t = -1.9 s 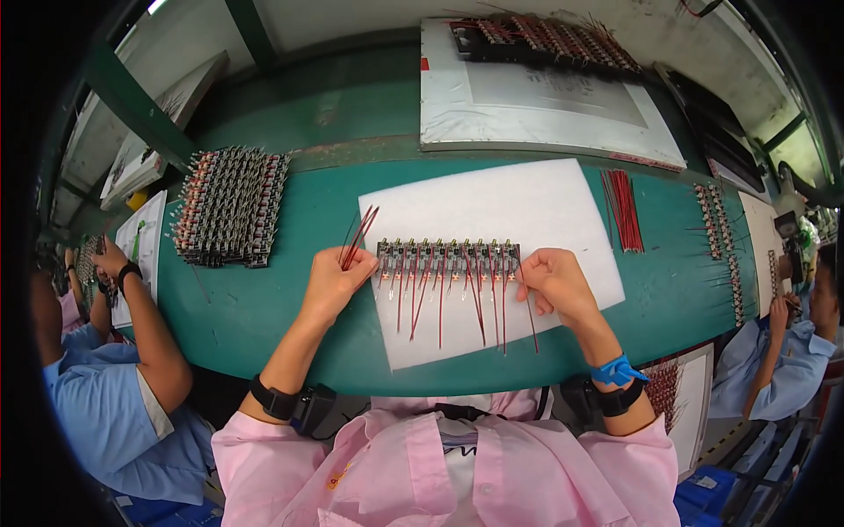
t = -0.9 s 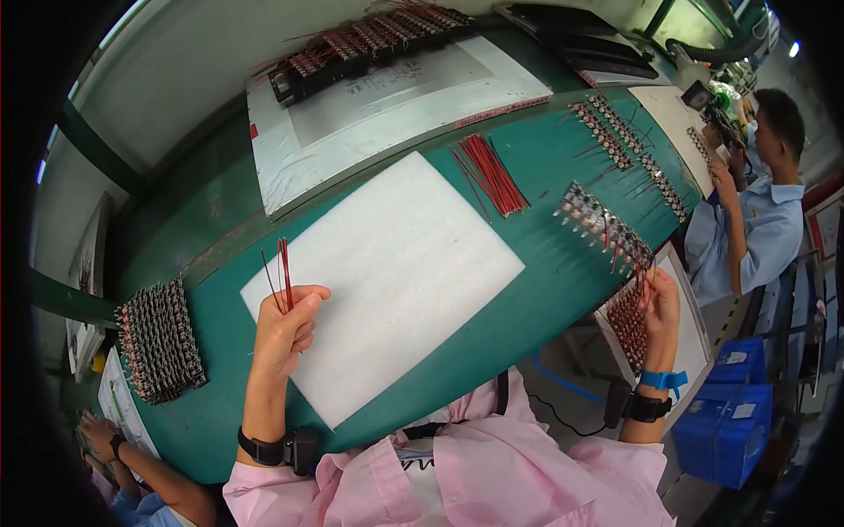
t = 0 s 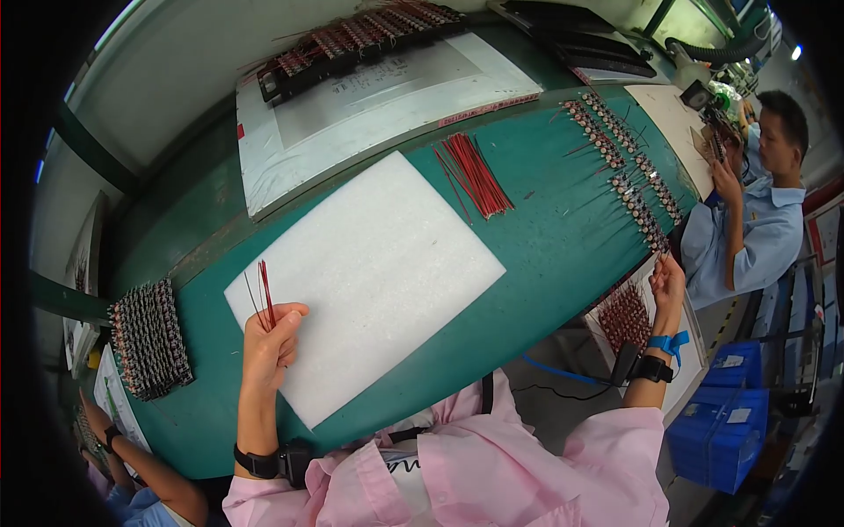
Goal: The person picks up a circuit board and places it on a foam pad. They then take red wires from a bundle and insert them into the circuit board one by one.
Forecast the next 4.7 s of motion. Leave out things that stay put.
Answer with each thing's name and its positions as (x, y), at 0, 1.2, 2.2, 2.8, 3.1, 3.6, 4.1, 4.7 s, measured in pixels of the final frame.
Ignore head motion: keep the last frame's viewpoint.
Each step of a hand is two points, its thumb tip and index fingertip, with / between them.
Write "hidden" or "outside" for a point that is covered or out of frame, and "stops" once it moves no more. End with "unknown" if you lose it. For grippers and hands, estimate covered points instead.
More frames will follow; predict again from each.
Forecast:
circuit board strip with short leads: hidden hidden (117, 334) (283, 328) (298, 326) (312, 321) (300, 335) (305, 328)
small bunch of red wires: (265, 300) (115, 381) (106, 324) (280, 303) (297, 321) (276, 256) (255, 269) (254, 268)
left hand: (296, 313)/(303, 314) (121, 379)/(123, 386) (118, 339)/(117, 345) (276, 322)/(268, 328) (295, 329)/(283, 333) (267, 267)/(266, 264) (259, 290)/(255, 284) (256, 282)/(254, 285)
right hand: (666, 254)/(660, 255) (439, 362)/(446, 360) (456, 325)/(456, 327) (443, 348)/(449, 350) (394, 375)/(395, 371) (353, 390)/(356, 364) (357, 390)/(356, 345) (374, 376)/(360, 325)

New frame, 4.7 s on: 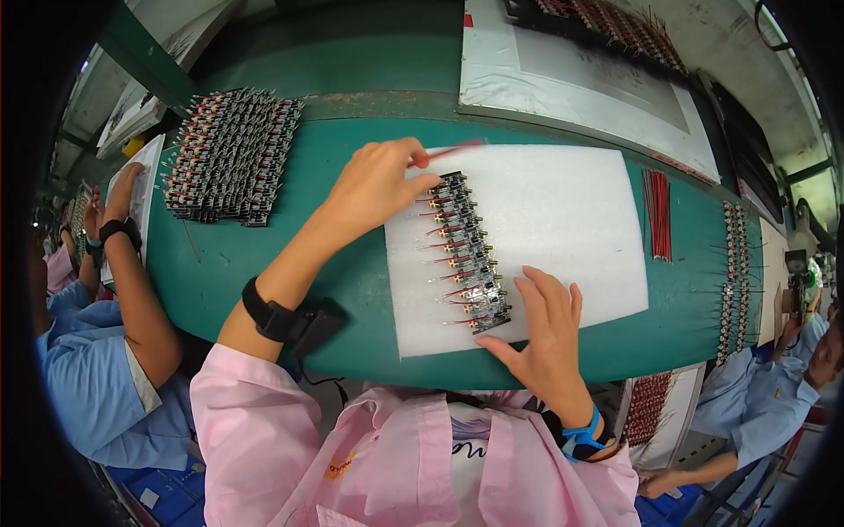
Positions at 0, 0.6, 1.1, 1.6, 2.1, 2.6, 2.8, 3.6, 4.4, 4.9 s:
small bunch of red wires: (435, 154) (522, 196) (488, 173) (508, 248) (496, 196) (489, 308) (471, 297) (484, 340) (466, 340) (475, 391)
single red wire: hidden hidden (582, 221) (579, 233) (505, 272) (569, 285) (569, 276) (560, 299) (593, 304) (584, 304)
left hand: (431, 171)/(418, 170) (536, 202)/(562, 233) (500, 204)/(506, 220) (507, 272)/(504, 270) (475, 188)/(499, 168) (483, 296)/(485, 274) (478, 310)/(475, 298) (468, 346)/(481, 333) (455, 346)/(456, 336) (482, 369)/(448, 361)
right hand: (497, 334)/(529, 282) (509, 254)/(507, 257) (544, 251)/(535, 258) (543, 257)/(538, 266) (503, 328)/(512, 336) (504, 290)/(499, 287) (499, 299)/(496, 296) (500, 336)/(501, 334) (525, 326)/(529, 324) (523, 316)/(529, 316)

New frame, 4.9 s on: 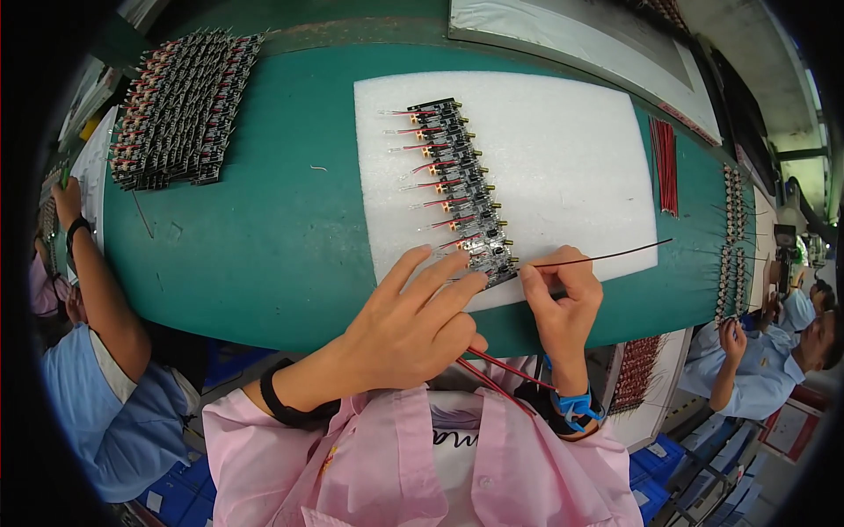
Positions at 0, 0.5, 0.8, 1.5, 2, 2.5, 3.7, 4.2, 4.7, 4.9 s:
small bunch of red wires: (480, 365) (480, 360) (482, 359) (486, 360) (488, 360) (473, 354) (472, 354) (400, 137) (547, 139) (515, 119)
single red wire: (597, 258) (595, 262) (593, 263) (593, 277) (592, 284) (600, 287) (569, 272) (498, 340) (499, 331) (499, 331)
right hand: (527, 271)/(534, 271) (524, 272)/(532, 274) (524, 274)/(532, 276) (527, 278)/(534, 276) (527, 278)/(534, 275) (523, 276)/(529, 280) (520, 274)/(530, 276) (523, 281)/(524, 274) (534, 201)/(529, 214) (542, 199)/(535, 211)

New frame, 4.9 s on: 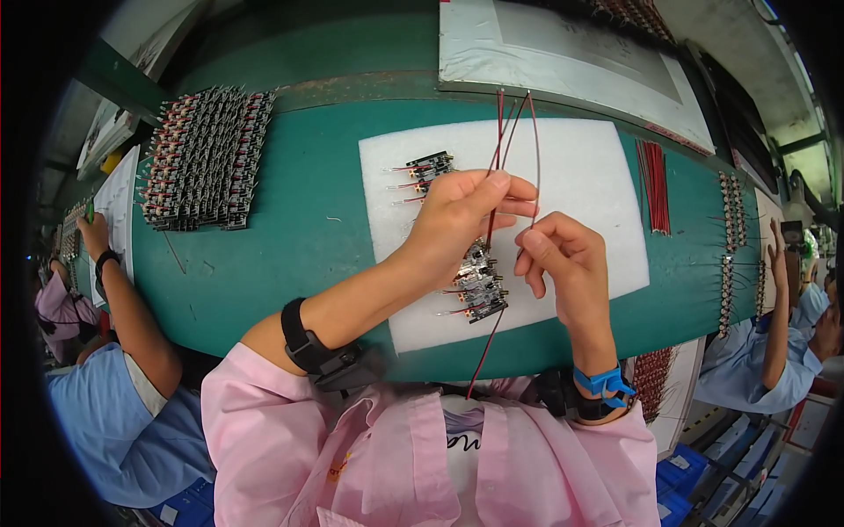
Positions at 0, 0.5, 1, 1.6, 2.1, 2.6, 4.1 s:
small bunch of red wires: (497, 169) (296, 71) (508, 231) (511, 251) (506, 258) (502, 237) (504, 239)
single red wire: (538, 165) (580, 199) (584, 202) (578, 232) (587, 255) (582, 258) (585, 276)
left hand: (505, 170)/(527, 189) (332, 82)/(366, 110) (516, 257)/(504, 262) (500, 268)/(484, 272) (496, 280)/(485, 273) (489, 251)/(477, 246) (487, 249)/(477, 247)
right hand: (525, 237)/(521, 248) (572, 248)/(568, 252) (540, 241)/(531, 244) (517, 269)/(518, 261) (516, 287)/(520, 282) (520, 284)/(533, 292) (518, 289)/(525, 295)

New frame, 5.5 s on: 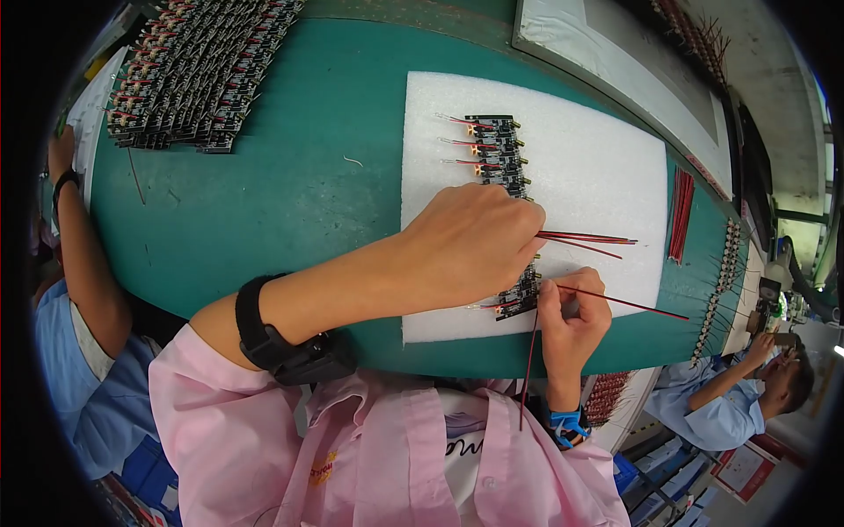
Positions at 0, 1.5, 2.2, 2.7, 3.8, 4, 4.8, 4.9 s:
small bunch of red wires: hidden (541, 223) (530, 211) (529, 212) (531, 210) (533, 201) (581, 163) (578, 163)
single red wire: (620, 302) (616, 258) (609, 232) (613, 241) (589, 281) (581, 293) (536, 349) (536, 349)
right hand: (543, 288)/(549, 291) (541, 270)/(547, 276) (537, 267)/(546, 272) (538, 270)/(547, 272) (533, 283)/(540, 277) (537, 290)/(541, 284) (551, 234)/(543, 238) (553, 238)/(544, 244)

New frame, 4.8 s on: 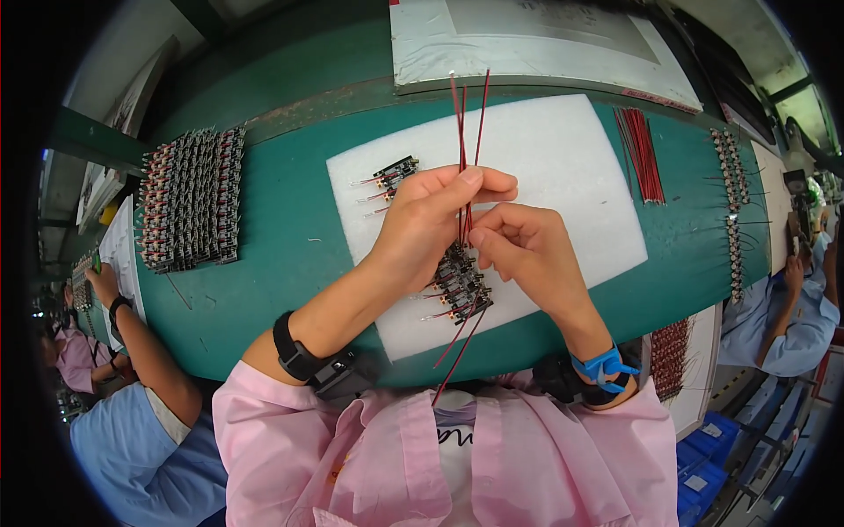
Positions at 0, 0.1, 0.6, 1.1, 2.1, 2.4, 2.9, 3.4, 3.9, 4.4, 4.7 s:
small bunch of red wires: (464, 169) (463, 170) (464, 181) (458, 196) (457, 205) (463, 208) (468, 210) (466, 212) (468, 214) (470, 206) (493, 199)
single red wire: hidden hidden (482, 161) (543, 161) (547, 219) (548, 228) (555, 229) (553, 230) (554, 224) (543, 215) (543, 229)
left hand: (476, 170)/(506, 184) (472, 170)/(501, 185) (479, 193)/(510, 205) (475, 214)/(477, 227) (460, 233)/(451, 242) (465, 229)/(450, 240) (469, 233)/(455, 242) (468, 232)/(449, 240) (470, 233)/(455, 242) (472, 224)/(459, 234) (478, 226)/(473, 229)
right hand: (475, 237)/(474, 243) (477, 239)/(475, 248) (472, 224)/(468, 226) (509, 210)/(501, 217) (493, 262)/(501, 261) (495, 266)/(501, 262) (499, 265)/(506, 264) (499, 265)/(506, 264) (500, 269)/(512, 272) (501, 262)/(511, 265) (513, 267)/(520, 267)

